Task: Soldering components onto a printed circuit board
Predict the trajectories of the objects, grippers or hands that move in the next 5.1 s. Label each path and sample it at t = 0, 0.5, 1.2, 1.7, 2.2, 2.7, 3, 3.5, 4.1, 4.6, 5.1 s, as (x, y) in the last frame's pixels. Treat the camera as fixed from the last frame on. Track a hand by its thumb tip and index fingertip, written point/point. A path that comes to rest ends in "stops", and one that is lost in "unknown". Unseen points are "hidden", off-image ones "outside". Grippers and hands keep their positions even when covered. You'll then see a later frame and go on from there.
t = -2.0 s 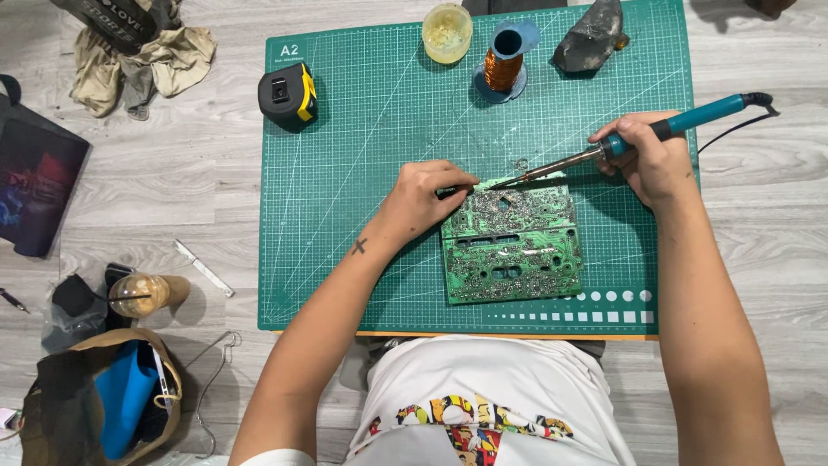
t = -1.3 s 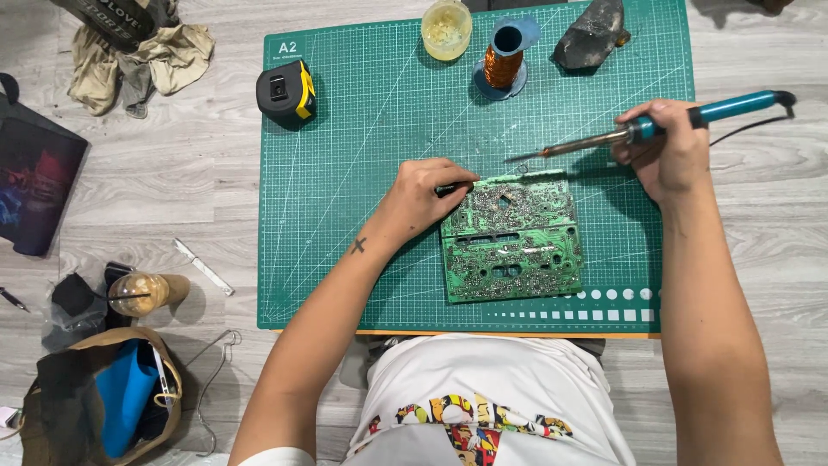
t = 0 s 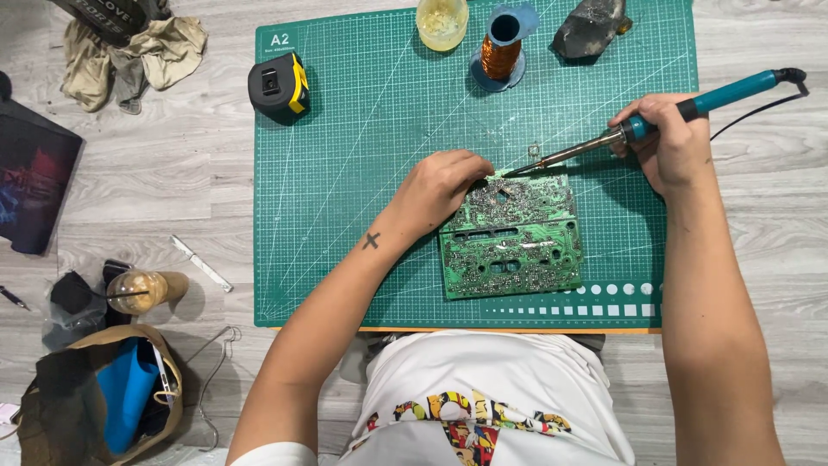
teal soldering iron: (638, 127) (639, 126) (637, 127) (636, 129) (635, 131) (635, 130) (636, 133) (634, 132) (632, 133) (636, 127) (602, 102)
left hand: (477, 178)/(488, 170) (481, 178)/(489, 171) (481, 176)/(488, 170) (477, 173)/(486, 168) (479, 173)/(485, 164) (476, 172)/(485, 164) (476, 174)/(484, 165) (473, 176)/(483, 168) (472, 175)/(479, 169) (472, 177)/(481, 165) (469, 168)/(479, 152)
right hand: (646, 104)/(625, 119) (651, 103)/(637, 115) (649, 104)/(631, 118) (646, 106)/(624, 121) (644, 109)/(619, 121) (645, 112)/(626, 122) (644, 112)/(623, 122) (642, 109)/(618, 121) (640, 109)/(617, 120) (647, 105)/(637, 115) (622, 88)/(611, 92)

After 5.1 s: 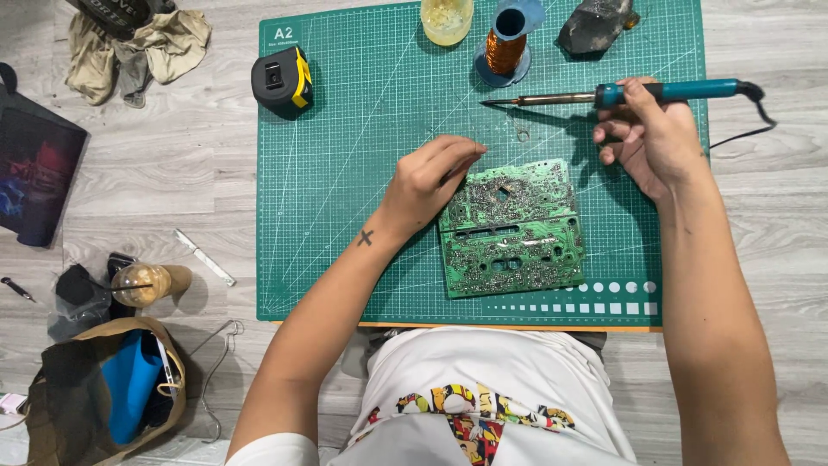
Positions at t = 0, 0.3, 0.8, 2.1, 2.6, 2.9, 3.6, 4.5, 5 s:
teal soldering iron: (611, 96) (588, 92) (581, 98) stops
left hand: (473, 163)/(484, 147) (466, 165)/(478, 151) (474, 168)/(488, 168) (478, 175)/(489, 175) (477, 174)/(488, 174) (477, 174)/(493, 175) (480, 174)/(494, 167) stops
right hand: (632, 81)/(620, 85) (632, 98)/(622, 112) (532, 176)/(516, 165) (511, 189)/(513, 185) (518, 189)/(511, 187) (517, 196)/(504, 189) (498, 192)/(499, 190) (498, 189)/(501, 190) (504, 184)/(502, 177)

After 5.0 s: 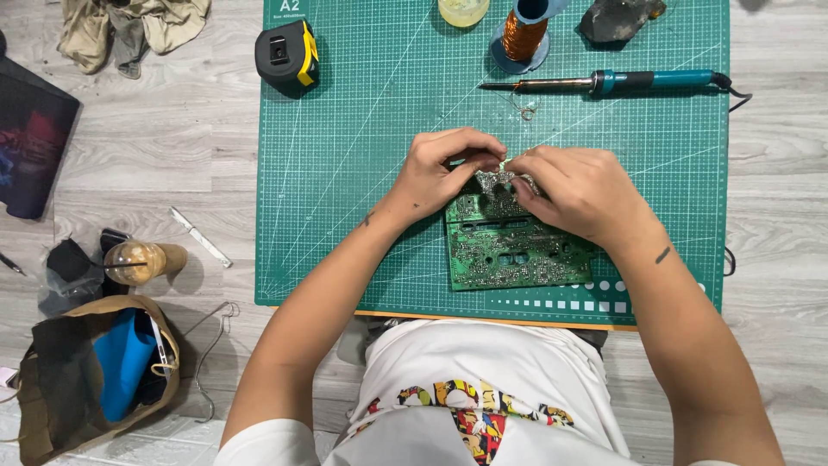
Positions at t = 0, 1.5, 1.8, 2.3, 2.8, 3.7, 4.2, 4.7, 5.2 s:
left hand: (494, 159)/(504, 151) (493, 158)/(503, 150) (496, 160)/(504, 152) (493, 155)/(501, 146) (494, 156)/(501, 143) (497, 168)/(494, 169) (490, 166)/(495, 166) (497, 167)/(505, 138) (488, 162)/(492, 155)

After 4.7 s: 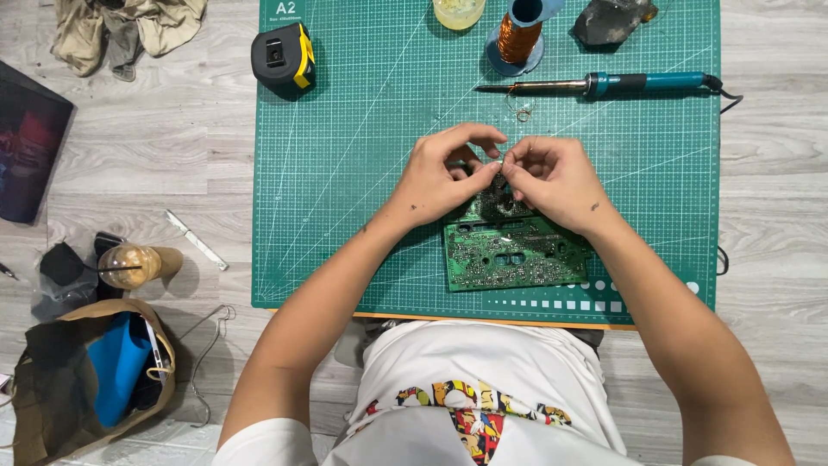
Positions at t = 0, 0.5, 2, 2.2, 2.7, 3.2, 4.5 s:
green circuit board: (514, 224) (514, 224) (514, 224) (514, 224) (517, 223) (505, 197) (499, 201)
short piece of thin wire: (501, 162) (502, 158) (489, 153) (490, 150) (472, 154) (459, 130) hidden
left hand: (494, 166)/(503, 138) (486, 162)/(489, 154) (480, 157)/(482, 153) (476, 157)/(478, 153) (463, 158)/(464, 157) (450, 130)/(450, 133) (448, 133)/(449, 130)
right hand: (508, 172)/(507, 171) (518, 162)/(514, 161) (598, 102)/(594, 86) (591, 120)/(585, 111) (584, 164)/(571, 143) (580, 144)/(569, 120) (618, 94)/(631, 69)

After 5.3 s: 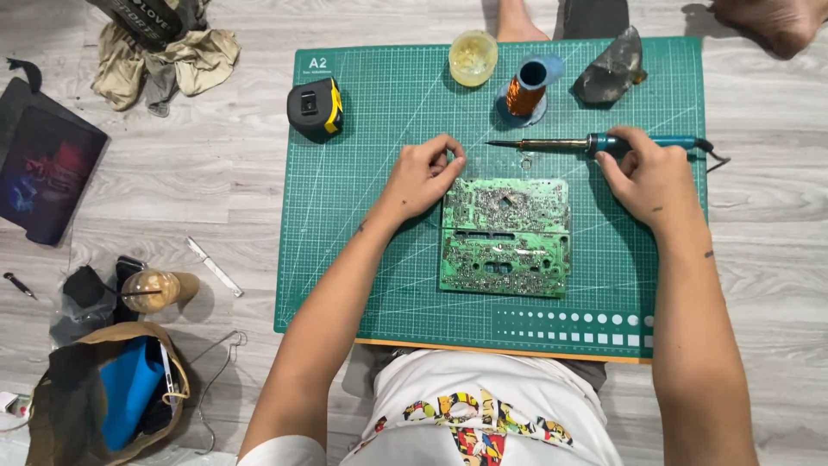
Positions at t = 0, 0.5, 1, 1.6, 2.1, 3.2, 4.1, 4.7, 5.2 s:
teal soldering iron: (599, 144) (598, 144) (598, 145) (596, 144) (633, 131) (649, 152) (639, 143) (629, 146) (617, 150)
left hand: (460, 160)/(460, 162) (459, 158)/(458, 157) (453, 155)/(453, 155) (458, 166)/(462, 165) (463, 170)/(464, 168) (444, 159)/(446, 156) (466, 171)/(468, 170) (487, 181)/(487, 182) (482, 182)/(483, 182)
right hand: (605, 155)/(614, 132) (608, 156)/(614, 132) (607, 155)/(613, 130) (602, 158)/(608, 132) (634, 130)/(673, 103) (671, 132)/(647, 144) (615, 138)/(624, 143) (615, 139)/(618, 144) (599, 145)/(600, 148)

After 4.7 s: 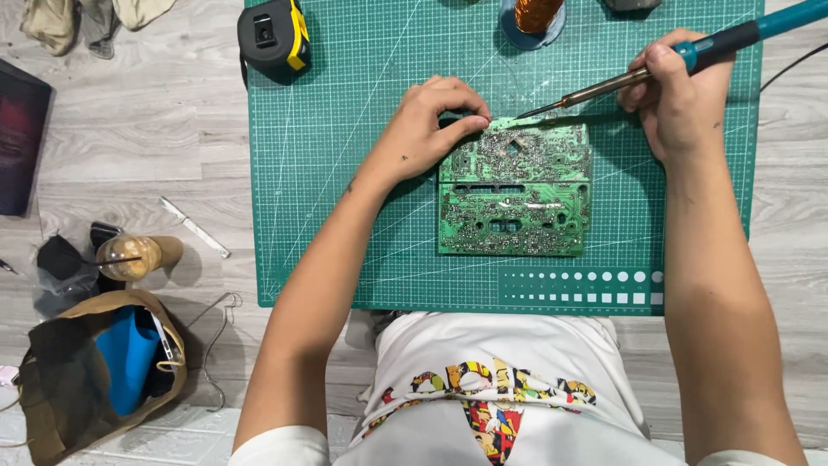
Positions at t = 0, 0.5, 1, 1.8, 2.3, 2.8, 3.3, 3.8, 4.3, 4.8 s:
teal soldering iron: (677, 61) (660, 66) (655, 69) stops
right hand: (655, 48)/(658, 56) (632, 59)/(633, 62) (624, 63)/(627, 66) (620, 66)/(622, 66) (622, 67)/(625, 67) (622, 67)/(623, 69) stops

